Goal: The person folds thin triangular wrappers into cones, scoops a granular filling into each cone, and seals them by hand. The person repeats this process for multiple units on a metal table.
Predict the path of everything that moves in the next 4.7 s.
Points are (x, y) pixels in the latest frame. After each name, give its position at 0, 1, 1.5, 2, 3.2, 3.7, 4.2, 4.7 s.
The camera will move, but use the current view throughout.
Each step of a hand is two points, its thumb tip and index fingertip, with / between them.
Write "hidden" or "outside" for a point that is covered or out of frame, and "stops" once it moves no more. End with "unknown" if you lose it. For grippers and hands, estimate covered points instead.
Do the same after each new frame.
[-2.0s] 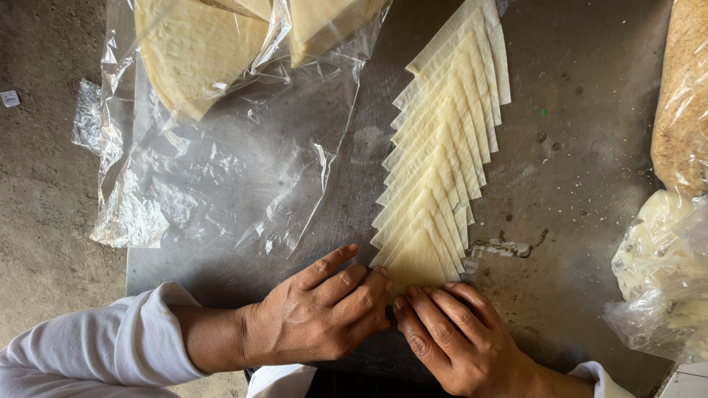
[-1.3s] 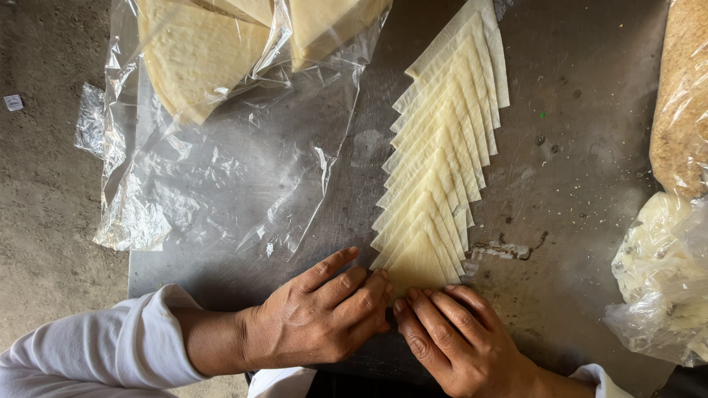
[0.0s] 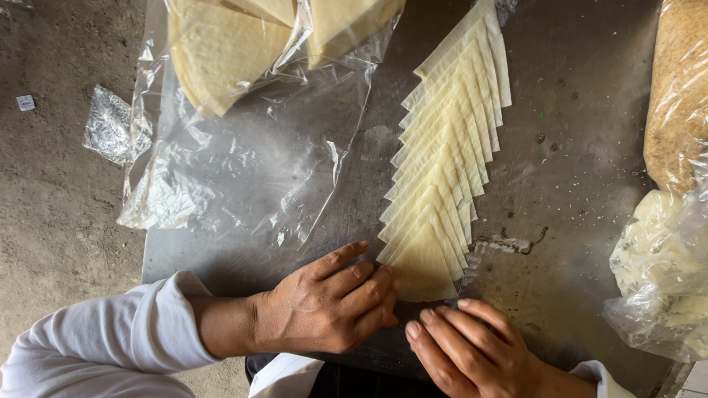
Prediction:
small fanned stack of triangular wrappers: (425, 256) (425, 256) (425, 256) (425, 256) (425, 256) (411, 236) (416, 244) (459, 217)
left hand: (395, 318)/(386, 291) (389, 284)/(382, 255) (363, 256)/(353, 246) (357, 260)/(361, 255) (375, 251)/(397, 257) (381, 240)/(401, 236) (399, 236)/(405, 218) (418, 249)/(408, 223)
right hand: (417, 342)/(414, 328) (421, 301)/(427, 281) (408, 311)/(417, 294) (402, 319)/(403, 305) (386, 339)/(394, 302) (382, 289)/(424, 262) (389, 275)/(426, 278) (452, 251)/(514, 214)

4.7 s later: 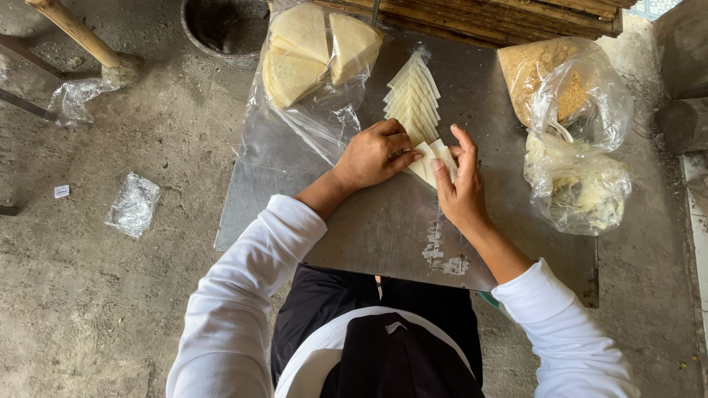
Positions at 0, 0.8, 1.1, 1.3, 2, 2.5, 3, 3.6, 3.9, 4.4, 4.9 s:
small fanned stack of triangular wrappers: (434, 164) (469, 110) (521, 27) (467, 69) (465, 88) stops
single triangular wrapper: hidden (413, 149) (413, 149) (413, 149) (413, 149) (413, 149) (413, 149) (413, 149) (405, 151) (398, 153) (399, 153)
left hand: (417, 158)/(409, 150) (399, 157)/(388, 131) (399, 149)/(387, 132) (397, 145)/(387, 130) (397, 144)/(388, 131) (402, 159)/(401, 142) (395, 162)/(391, 153) (382, 159)/(392, 145) (390, 161)/(390, 150) (392, 166)/(392, 149) (392, 153)/(394, 144)
right hand: (435, 160)/(455, 127) (473, 108)/(504, 64) (517, 30)/outside (466, 76)/(458, 41) (450, 121)/(472, 65) (583, 203)/(611, 192) (443, 189)/(444, 170) (413, 161)/(411, 151) (407, 169)/(410, 149) (407, 165)/(406, 149) (407, 163)/(400, 147)

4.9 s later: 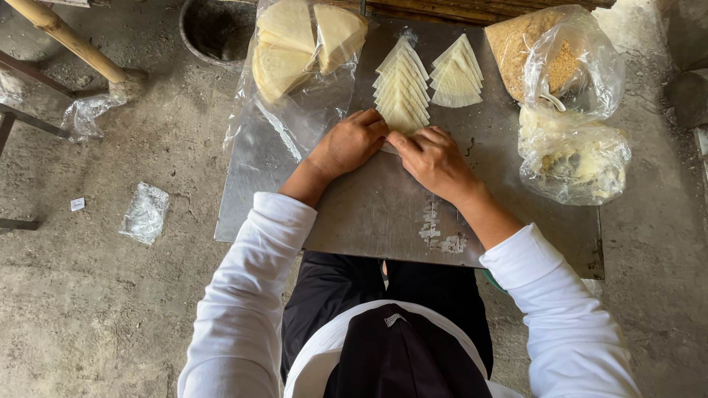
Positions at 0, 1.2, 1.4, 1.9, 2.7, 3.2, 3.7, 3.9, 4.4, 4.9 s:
single triangular wrapper: (392, 140) (417, 118) (444, 94) (424, 164) (426, 197) stops
small white plastic spoon: (551, 99) (551, 99) (551, 99) (551, 99) (551, 99) (555, 89) (569, 79) (555, 88) (578, 91) (561, 133)
left hand: (385, 142)/(387, 132) (396, 148)/(389, 134) (397, 148)/(391, 135) (395, 145)/(391, 141) (403, 201)/(391, 197) (399, 198)/(391, 194) (401, 200)/(394, 191) (406, 200)/(400, 193) (404, 204)/(397, 196) (399, 204)/(391, 196)
right hand: (401, 151)/(392, 134) (428, 106)/(433, 84) (454, 86)/(462, 62) (429, 193)/(416, 175) (584, 125)/(595, 108) (564, 99)/(568, 93) (575, 97)/(572, 95) (568, 101)/(565, 97) (598, 99)/(598, 93) (599, 153)/(601, 145)

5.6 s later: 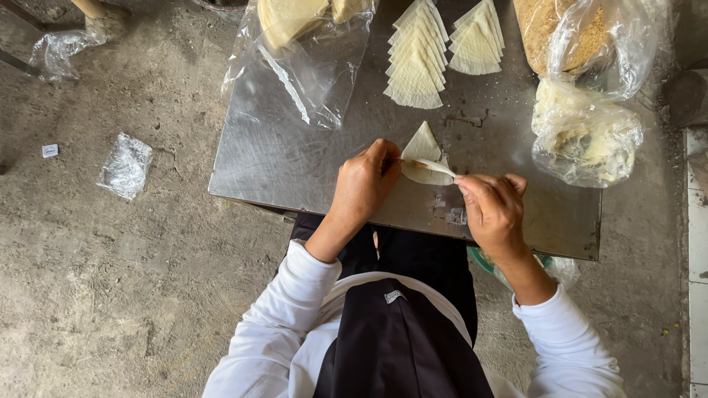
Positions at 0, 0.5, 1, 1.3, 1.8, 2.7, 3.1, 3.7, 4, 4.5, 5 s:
small white plastic spoon: (431, 167) (440, 166) (557, 104) (598, 51) (571, 74) stops
left hand: (396, 161)/(393, 154) (396, 160)/(392, 154) (397, 162)/(394, 156) (398, 160)/(394, 155) (406, 166)/(405, 159) (409, 170)/(410, 164) (411, 172)/(412, 164) (411, 173)/(412, 165) (410, 175)/(411, 164) (411, 172)/(414, 157) (405, 175)/(410, 164)
right hand: (460, 185)/(461, 178) (466, 183)/(466, 179) (593, 142)/(587, 138) (624, 78)/(623, 64) (463, 185)/(466, 168) (449, 182)/(450, 172) (454, 177)/(454, 166) (431, 173)/(432, 163) (423, 174)/(429, 153) (421, 177)/(421, 165) (449, 163)/(449, 156)

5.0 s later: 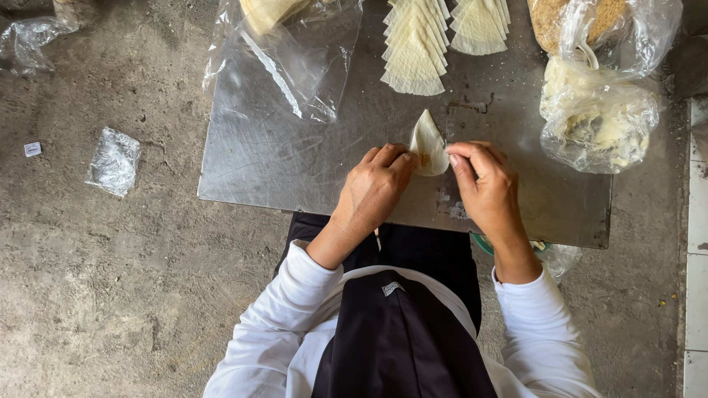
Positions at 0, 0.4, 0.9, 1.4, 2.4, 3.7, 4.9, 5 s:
single triangular wrapper: (428, 147) (428, 146) (426, 138) (430, 142) (428, 140) (428, 131) (423, 128) (422, 129)
left hand: (406, 168)/(412, 156) (409, 169)/(414, 157) (410, 167)/(411, 152) (404, 174)/(418, 157) (416, 176)/(418, 160) (418, 172)/(418, 152) (405, 147)/(406, 143) (408, 147)/(406, 144)
right hand: (454, 155)/(454, 147) (452, 161)/(452, 154) (427, 169)/(433, 154) (455, 153)/(455, 142) (457, 155)/(449, 144) (432, 157)/(432, 149) (426, 155)/(429, 149) (421, 160)/(428, 149)

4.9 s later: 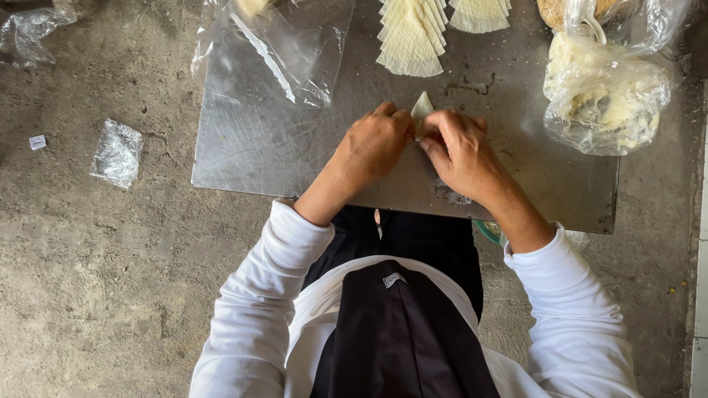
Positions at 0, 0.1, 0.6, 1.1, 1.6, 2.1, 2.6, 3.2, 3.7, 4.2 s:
left hand: (403, 134)/(404, 130) (406, 134)/(404, 131) (411, 130)/(406, 125) (414, 130)/(416, 126) (411, 135)/(428, 130) (408, 135)/(427, 130) (411, 135)/(424, 128) (410, 135)/(424, 125) stops
right hand: (424, 142)/(427, 135) (418, 147)/(426, 135) (422, 139)/(425, 128) (438, 126)/(436, 122) (442, 134)/(444, 126) (450, 128)/(446, 117) (446, 127)/(444, 122) (446, 133)/(442, 125) (437, 129)/(436, 116) (435, 133)/(440, 123)

